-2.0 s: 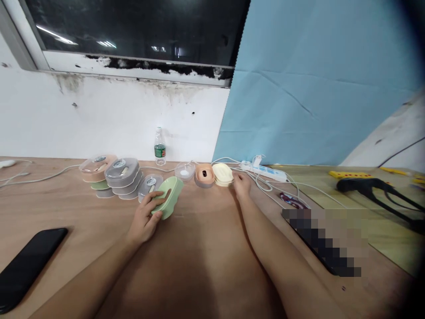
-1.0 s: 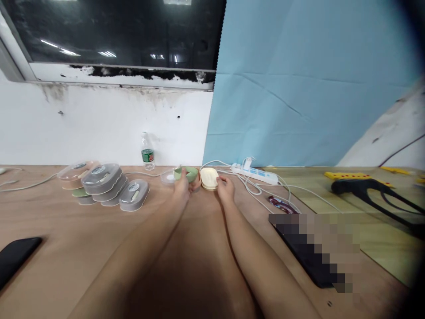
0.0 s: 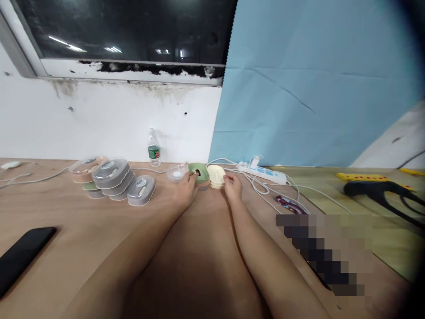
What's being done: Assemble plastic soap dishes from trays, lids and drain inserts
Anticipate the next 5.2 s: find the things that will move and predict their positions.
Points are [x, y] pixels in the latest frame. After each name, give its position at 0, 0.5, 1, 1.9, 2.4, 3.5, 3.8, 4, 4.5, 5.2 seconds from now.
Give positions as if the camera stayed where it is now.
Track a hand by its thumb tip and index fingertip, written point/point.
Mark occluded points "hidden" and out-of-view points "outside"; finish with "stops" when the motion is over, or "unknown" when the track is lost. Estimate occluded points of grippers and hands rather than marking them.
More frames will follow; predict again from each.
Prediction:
green soap dish tray: [199, 172] [185, 177] stops
gray soap dish tray: [141, 191] [142, 189] [166, 206] [153, 211] [157, 210] [159, 190] [153, 191] [141, 191] [150, 193] [149, 194]
clear soap dish lid: [141, 185] [142, 184] [165, 200] [145, 182] [161, 180] [175, 171] stops
cream drain insert: hidden hidden hidden hidden hidden hidden hidden [132, 188] [219, 165] [214, 173]
left hand: [197, 188]/[198, 174] [152, 205]/[151, 190] [160, 222]/[163, 205] [126, 194]/[144, 188] [137, 196]/[154, 191] [150, 202]/[147, 189] [150, 204]/[147, 190] [145, 201]/[141, 188] [152, 209]/[141, 187] [153, 211]/[142, 188]
right hand: [225, 177]/[225, 177] [229, 178]/[228, 176] [173, 204]/[171, 190] [153, 209]/[144, 199] [150, 211]/[145, 203] [165, 204]/[166, 190] [153, 214]/[153, 209] [161, 206]/[157, 205] [229, 168]/[229, 172] [226, 177]/[227, 181]

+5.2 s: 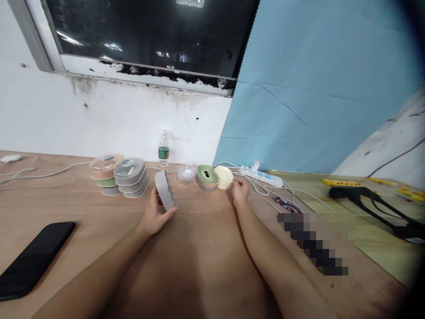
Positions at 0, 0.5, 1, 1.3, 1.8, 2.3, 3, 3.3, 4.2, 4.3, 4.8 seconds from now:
gray soap dish tray: [165, 191] [165, 192] [206, 166] [211, 170] [209, 170] [207, 171] stops
gray soap dish tray: [129, 172] [129, 172] [129, 172] [129, 172] [129, 172] [129, 172] [127, 176] [140, 181] [169, 196] [169, 196] [177, 203]
clear soap dish lid: [129, 167] [129, 167] [129, 167] [129, 167] [129, 167] [129, 167] [126, 170] [139, 174] [168, 189] [168, 189] [171, 192]
left hand: [174, 207]/[162, 185] [170, 206]/[166, 191] [177, 210]/[173, 190] [175, 208]/[173, 192] [175, 209]/[174, 194] [154, 193]/[151, 183] [138, 183]/[117, 175] [148, 193]/[134, 181] [165, 203]/[160, 190] [164, 202]/[159, 189] [159, 194]/[160, 194]
right hand: [234, 178]/[233, 182] [190, 201]/[189, 189] [209, 182]/[208, 176] [215, 179]/[213, 174] [212, 180]/[212, 175] [217, 178]/[214, 176] [211, 179]/[215, 170] [210, 181]/[214, 170] [191, 198]/[186, 185] [189, 200]/[185, 187] [193, 198]/[189, 190]

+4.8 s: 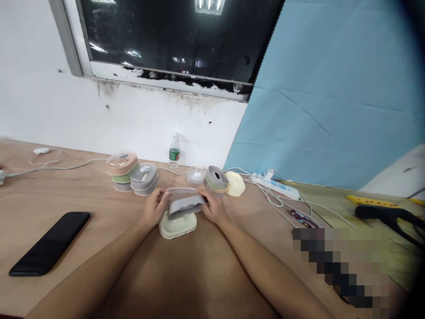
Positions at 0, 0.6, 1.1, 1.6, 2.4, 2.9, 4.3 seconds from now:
gray soap dish tray: [185, 205] [228, 176] [216, 173] [201, 172] [218, 165] [239, 168] [218, 174]
clear soap dish lid: [180, 193] [170, 192] [170, 192] [169, 187] [185, 152] [200, 173] [197, 172]
cream drain insert: [178, 225] [178, 225] [178, 225] [178, 225] [178, 225] [178, 225] [176, 211]
left hand: [168, 194]/[169, 194] [165, 194]/[159, 179] [169, 195]/[160, 180] [167, 191]/[156, 176] [183, 163]/[178, 162] [195, 177]/[192, 172] [180, 206]/[176, 193]
right hand: [202, 202]/[198, 193] [237, 182]/[236, 181] [222, 183]/[230, 176] [213, 188]/[209, 179] [218, 185]/[212, 183] [231, 181]/[227, 177] [194, 209]/[193, 194]

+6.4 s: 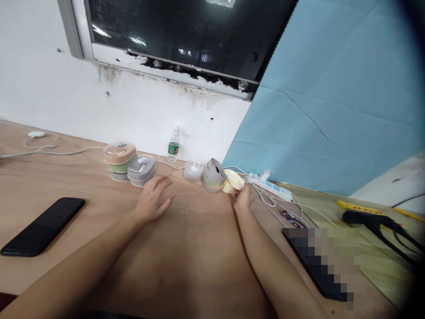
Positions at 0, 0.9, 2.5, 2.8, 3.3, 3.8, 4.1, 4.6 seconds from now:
gray soap dish tray: [141, 169] [145, 170] [181, 207] [181, 212] [181, 207] [181, 207] [186, 202] [186, 195]
clear soap dish lid: [141, 163] [145, 164] [182, 201] [179, 197] [185, 160] [194, 166] stops
left hand: [170, 197]/[173, 183] [150, 177]/[142, 166] [177, 213]/[180, 193] [174, 195]/[173, 191] [184, 154]/[180, 156] [187, 173]/[183, 169] [183, 210]/[182, 190] [182, 201]/[173, 177]

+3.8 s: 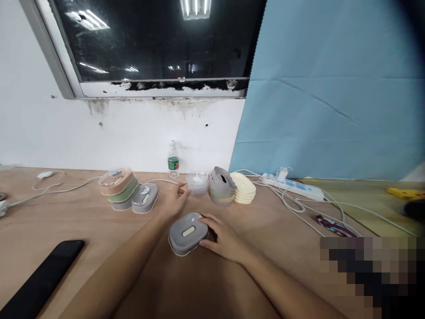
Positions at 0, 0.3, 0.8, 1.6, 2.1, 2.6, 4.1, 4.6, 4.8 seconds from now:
gray soap dish tray: [188, 233] [192, 226] [189, 219] [194, 221] [221, 192] [228, 175] [223, 177] stops
cream drain insert: [189, 231] [192, 226] [191, 229] [191, 236] [188, 228] [189, 227] [281, 180] [248, 186] [246, 186]
left hand: [190, 190]/[185, 185] [189, 238]/[186, 212] [186, 228]/[173, 199] [188, 238]/[175, 200] [187, 234]/[176, 200] [188, 233]/[185, 212] [183, 225]/[185, 216] stops
right hand: [202, 243]/[198, 219] [204, 231]/[204, 218] [210, 228]/[206, 212] [212, 233]/[213, 213] [229, 216]/[237, 206] [245, 176]/[243, 179] [272, 197]/[275, 195] [253, 197]/[252, 189] [250, 199]/[248, 190]

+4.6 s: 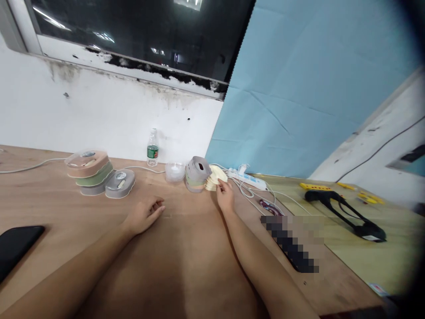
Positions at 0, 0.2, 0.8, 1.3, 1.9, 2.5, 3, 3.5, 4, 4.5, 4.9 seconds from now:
gray soap dish tray: [120, 185] [120, 185] [123, 181] [135, 189] [152, 199] [144, 201] [150, 197] [151, 195] [150, 188] [154, 191] [156, 194]
clear soap dish lid: [120, 178] [120, 178] [123, 176] [135, 182] [154, 189] [172, 188] [172, 169] stops
cream drain insert: hidden hidden hidden hidden [149, 200] [149, 199] [149, 198] [149, 197] [158, 190] [167, 182] [223, 158]
left hand: [163, 207]/[165, 202] [163, 207]/[164, 202] [138, 189]/[135, 181] [144, 193]/[142, 186] [158, 206]/[155, 185] [172, 226]/[168, 190] [163, 204]/[155, 190] [159, 202]/[154, 187] [156, 202]/[145, 179] unknown
right hand: [220, 185]/[221, 179] [218, 186]/[217, 179] [220, 187]/[218, 182] [218, 187]/[216, 184] [190, 205]/[187, 199] [173, 215]/[166, 209] [179, 168]/[175, 165] [170, 192]/[167, 189] [159, 211]/[156, 212] [185, 192]/[182, 192] [236, 169]/[234, 169]

